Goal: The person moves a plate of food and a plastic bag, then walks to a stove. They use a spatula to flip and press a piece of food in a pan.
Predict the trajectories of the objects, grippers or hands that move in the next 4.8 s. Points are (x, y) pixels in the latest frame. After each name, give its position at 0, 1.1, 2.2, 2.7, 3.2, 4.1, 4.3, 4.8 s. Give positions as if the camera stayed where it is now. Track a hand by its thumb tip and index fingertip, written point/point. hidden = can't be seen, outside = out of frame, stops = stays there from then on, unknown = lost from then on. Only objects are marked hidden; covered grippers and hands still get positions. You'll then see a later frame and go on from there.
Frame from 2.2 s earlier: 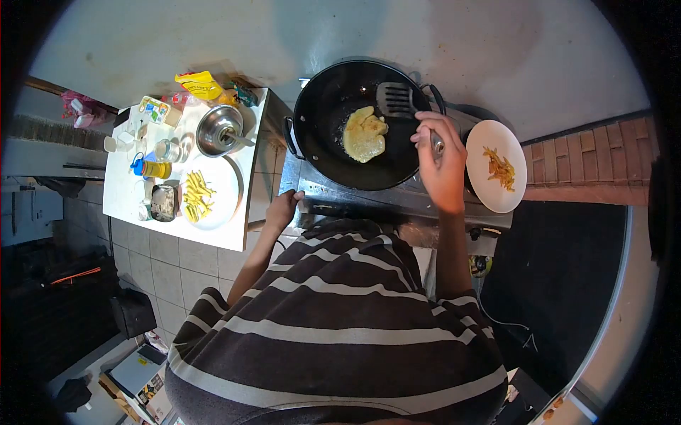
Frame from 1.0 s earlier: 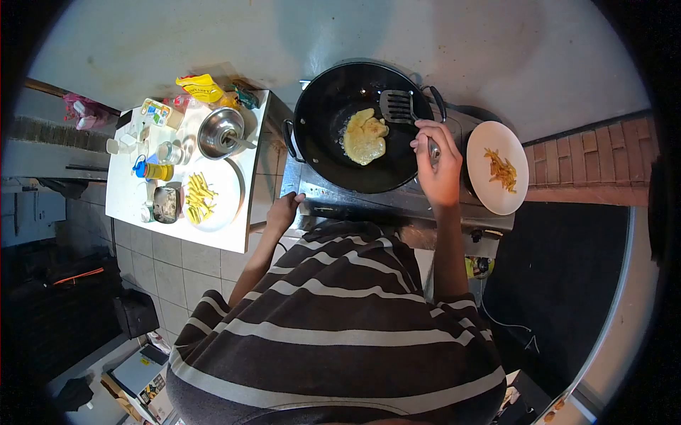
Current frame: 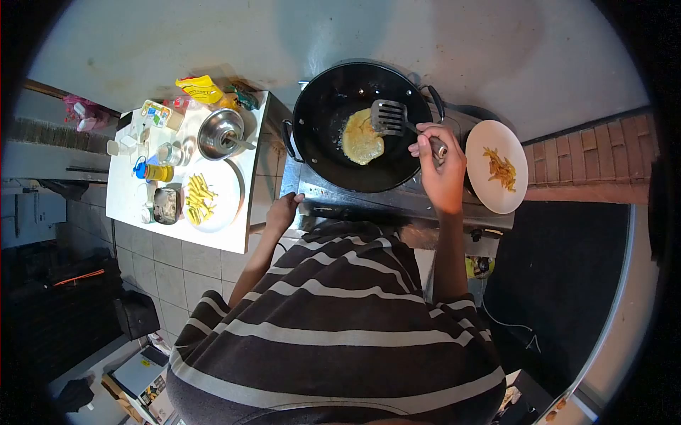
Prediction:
black slotted spatula: (404, 124) (382, 155) (386, 122) stops
right hand: (421, 135)/(423, 132) (392, 152)/(402, 156) (427, 67)/(424, 95) (436, 71)/(431, 97) (439, 74)/(434, 99) stops

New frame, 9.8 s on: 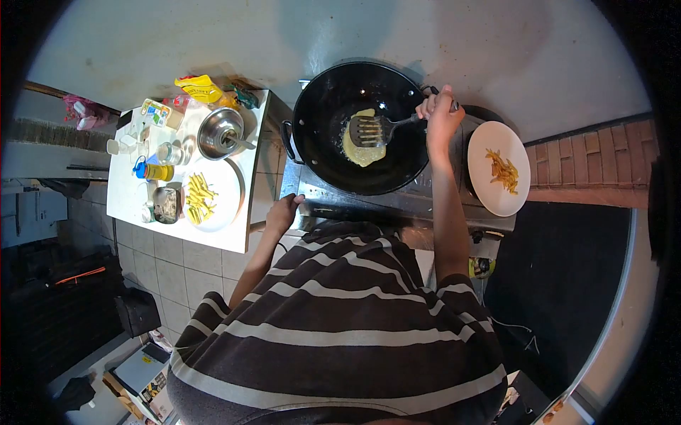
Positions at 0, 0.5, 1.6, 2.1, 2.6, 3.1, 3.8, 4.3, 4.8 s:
black slotted spatula: (392, 126) (391, 126) (391, 126) (391, 126) (390, 126) (391, 127) (391, 127) (390, 126) (408, 120)
right hand: (447, 82)/(438, 106) (447, 81)/(438, 107) (447, 81)/(439, 106) (447, 82)/(438, 107) (447, 82)/(438, 107) (446, 83)/(438, 108) (447, 83)/(439, 107) (445, 82)/(439, 107) (428, 68)/(427, 97)

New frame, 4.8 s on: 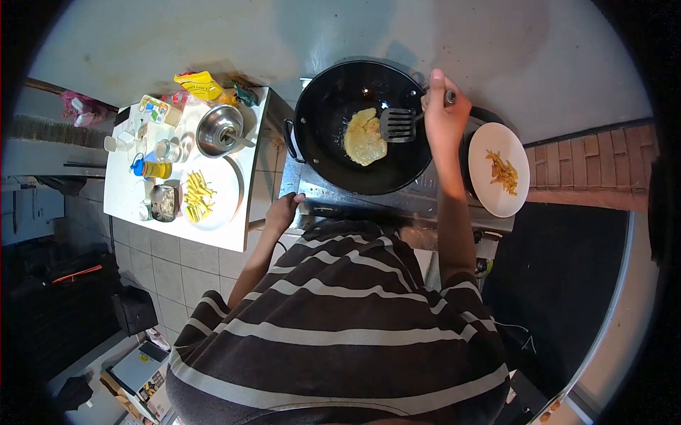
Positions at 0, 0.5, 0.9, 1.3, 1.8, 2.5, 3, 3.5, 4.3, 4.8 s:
black slotted spatula: (413, 120) (417, 127) (409, 130) (418, 137) (416, 145) (405, 151) (403, 153) (418, 143) (423, 137) (407, 149)
right hand: (434, 69)/(432, 98) (414, 85)/(426, 102) (411, 95)/(422, 105) (421, 98)/(437, 115) (416, 115)/(437, 130) (411, 115)/(428, 133) (419, 121)/(429, 137) (428, 121)/(440, 136) (430, 120)/(442, 131) (420, 135)/(428, 140)

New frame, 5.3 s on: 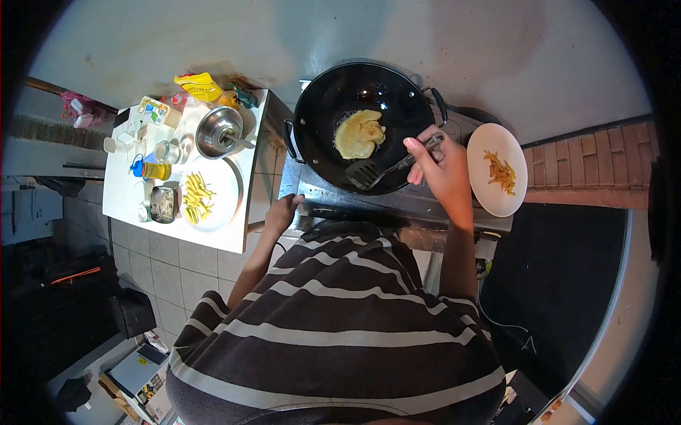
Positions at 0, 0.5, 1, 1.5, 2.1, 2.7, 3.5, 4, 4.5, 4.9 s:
black slotted spatula: (388, 170) (390, 165) (397, 157) (397, 164) (402, 154) (404, 155) (414, 147) (396, 153) (381, 154) (383, 156)
flat golden piece of fried food: (360, 135) (360, 135) (361, 130) (361, 131) (359, 124) (361, 126) (361, 126) (361, 126) (355, 124) (353, 122)
right hand: (407, 139)/(416, 151) (413, 131)/(419, 147) (428, 125)/(429, 137) (428, 128)/(431, 143) (429, 124)/(430, 137) (422, 129)/(428, 143) (430, 126)/(436, 138) (395, 128)/(407, 127) (401, 130)/(405, 143) (420, 133)/(416, 140)

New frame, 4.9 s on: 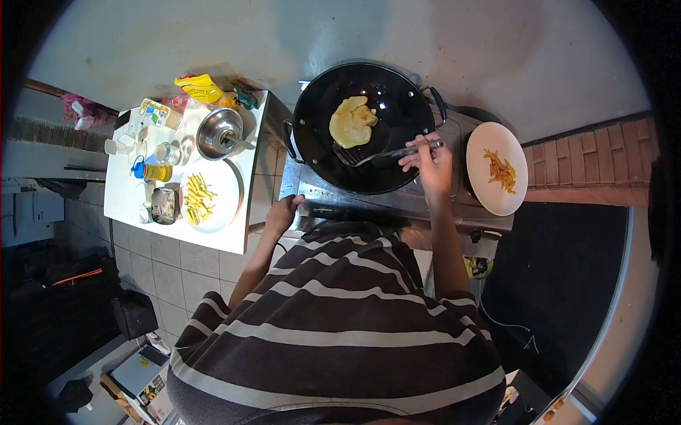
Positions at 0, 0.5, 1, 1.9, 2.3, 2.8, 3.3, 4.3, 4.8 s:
black slotted spatula: (382, 155) (394, 154) (399, 157) (411, 156) (402, 147) (410, 127) (410, 126) (401, 124) (400, 126)
flat golden piece of fried food: (352, 122) (356, 120) (361, 123) (364, 134) stops
right hand: (419, 132)/(415, 139) (441, 132)/(435, 135) (447, 133)/(442, 136) (422, 135)/(436, 145) (410, 125)/(425, 134) (416, 112)/(429, 115) (415, 125)/(426, 126) (407, 122)/(417, 121) (407, 124)/(417, 125)

